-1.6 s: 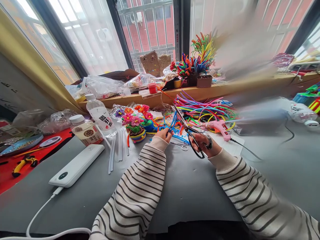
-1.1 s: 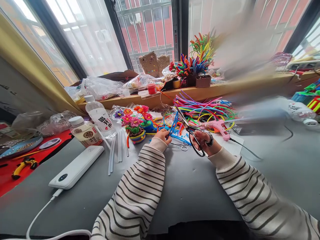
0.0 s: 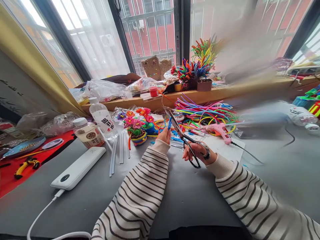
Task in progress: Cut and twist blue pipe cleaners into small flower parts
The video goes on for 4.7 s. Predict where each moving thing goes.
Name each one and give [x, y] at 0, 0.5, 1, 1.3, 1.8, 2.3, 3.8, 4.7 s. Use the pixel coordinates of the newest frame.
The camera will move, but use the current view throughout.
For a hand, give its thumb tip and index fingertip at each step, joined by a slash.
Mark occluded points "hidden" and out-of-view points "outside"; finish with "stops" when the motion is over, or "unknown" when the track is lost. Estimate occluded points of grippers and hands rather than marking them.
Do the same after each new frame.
large black-handled scissors: [182, 137] [183, 136] [190, 129] [199, 126] [201, 124] [191, 127] [183, 132] [182, 135]
bunch of blue pipe cleaners: [170, 125] [171, 126] [171, 126] [173, 140] [172, 127] [162, 120] [166, 123] [165, 129]
left hand: [170, 130]/[173, 130] [171, 129]/[175, 133] [173, 132]/[175, 133] [176, 144]/[177, 139] [172, 134]/[171, 133] [163, 124]/[162, 126] [169, 129]/[167, 131] [164, 126]/[164, 127]
right hand: [191, 144]/[189, 152] [195, 144]/[190, 152] [194, 140]/[194, 145] [198, 134]/[198, 142] [198, 134]/[195, 138] [205, 138]/[191, 144] [210, 143]/[191, 152] [209, 146]/[191, 155]

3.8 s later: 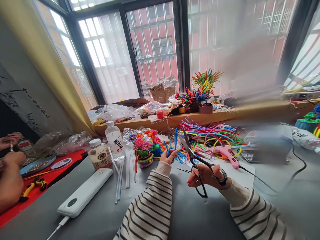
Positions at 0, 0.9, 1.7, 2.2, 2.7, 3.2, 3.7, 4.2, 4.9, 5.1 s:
large black-handled scissors: [191, 155] [190, 158] [192, 157] [191, 155] [192, 156] [191, 159] [193, 161] [197, 161] [195, 163] [195, 162]
bunch of blue pipe cleaners: [173, 144] [172, 150] [178, 152] [176, 152] [173, 151] [170, 150] [170, 155] stops
left hand: [177, 151]/[174, 152] [172, 148]/[172, 149] [183, 155]/[184, 160] [180, 154]/[183, 162] unknown
right hand: [219, 167]/[201, 177] [218, 171]/[201, 180] [209, 171]/[200, 177] [208, 174]/[202, 178] [211, 169]/[205, 177] [211, 174]/[202, 181] [226, 180]/[206, 182] [218, 176]/[211, 179] [212, 179]/[209, 183] [212, 177]/[209, 183]

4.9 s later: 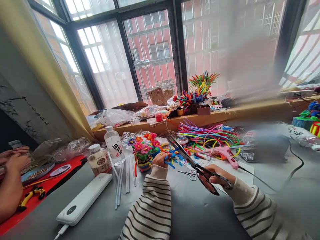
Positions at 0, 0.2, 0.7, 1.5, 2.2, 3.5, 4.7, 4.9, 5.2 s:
large black-handled scissors: [194, 165] [193, 164] [192, 162] [197, 157] [212, 145] [209, 160] stops
bunch of blue pipe cleaners: [170, 158] [171, 157] [174, 159] [175, 159] [177, 150] [177, 154] [171, 157] [178, 161] [182, 166]
left hand: [168, 154]/[170, 158] [169, 154]/[170, 157] [173, 157]/[174, 160] [174, 156]/[173, 162] [167, 159]/[171, 152] [173, 156]/[173, 155] [176, 156]/[174, 158] [164, 146]/[170, 149] [168, 149]/[170, 150]
right hand: [211, 181]/[208, 185] [211, 178]/[208, 185] [214, 179]/[204, 182] [201, 167]/[208, 175] [210, 157]/[210, 156] [213, 165]/[211, 160] [202, 145]/[203, 147] [195, 149]/[199, 153] [192, 152]/[194, 150]

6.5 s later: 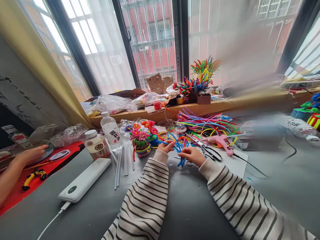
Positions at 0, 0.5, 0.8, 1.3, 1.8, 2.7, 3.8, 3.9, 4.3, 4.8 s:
bunch of blue pipe cleaners: [179, 149] [181, 153] [183, 152] [183, 153] stops
left hand: [175, 142]/[174, 142] [175, 142]/[173, 141] [178, 143]/[177, 145] [178, 145]/[175, 145] [177, 143]/[175, 142] [176, 143]/[174, 143] [175, 143]/[172, 143] [175, 142]/[172, 142] [179, 145]/[178, 145] [184, 153]/[184, 154]
right hand: [178, 154]/[182, 156] [179, 154]/[182, 155] [182, 148]/[181, 150] [184, 146]/[181, 145] [183, 146]/[182, 146] [182, 148]/[182, 145] [182, 150]/[183, 151] [182, 150]/[183, 151] [180, 151]/[181, 153] [183, 148]/[182, 148]

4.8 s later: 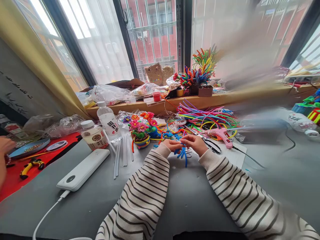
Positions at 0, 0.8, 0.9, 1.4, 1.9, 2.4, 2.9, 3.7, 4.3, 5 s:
left hand: [183, 145]/[183, 146] [172, 132]/[171, 133] [174, 132]/[175, 135] [171, 130]/[173, 130] [178, 138]/[176, 139] [174, 134]/[174, 137] [177, 136]/[177, 137] [187, 146]/[184, 148] [187, 147]/[185, 150] [186, 151]/[185, 155]
right hand: [182, 140]/[182, 140] [185, 138]/[184, 139] [185, 137]/[184, 138] [179, 148]/[184, 148] [182, 144]/[183, 145] [184, 139]/[184, 142] [188, 137]/[186, 136] [187, 136]/[187, 135] [187, 139]/[182, 133] [188, 139]/[183, 136]

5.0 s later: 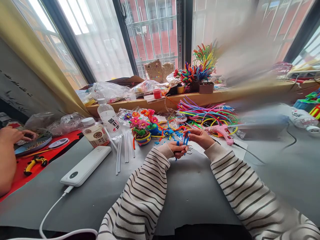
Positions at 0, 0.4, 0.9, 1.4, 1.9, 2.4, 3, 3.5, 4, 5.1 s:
left hand: [187, 148]/[185, 152] [186, 141]/[190, 149] unknown
right hand: [188, 136]/[184, 133] [189, 134]/[185, 132] [188, 135]/[186, 134] [189, 132]/[188, 132] [182, 137]/[180, 135] [181, 138]/[179, 134] [181, 139]/[177, 136] [188, 132]/[186, 134] [187, 131]/[187, 135] [189, 129]/[187, 130]

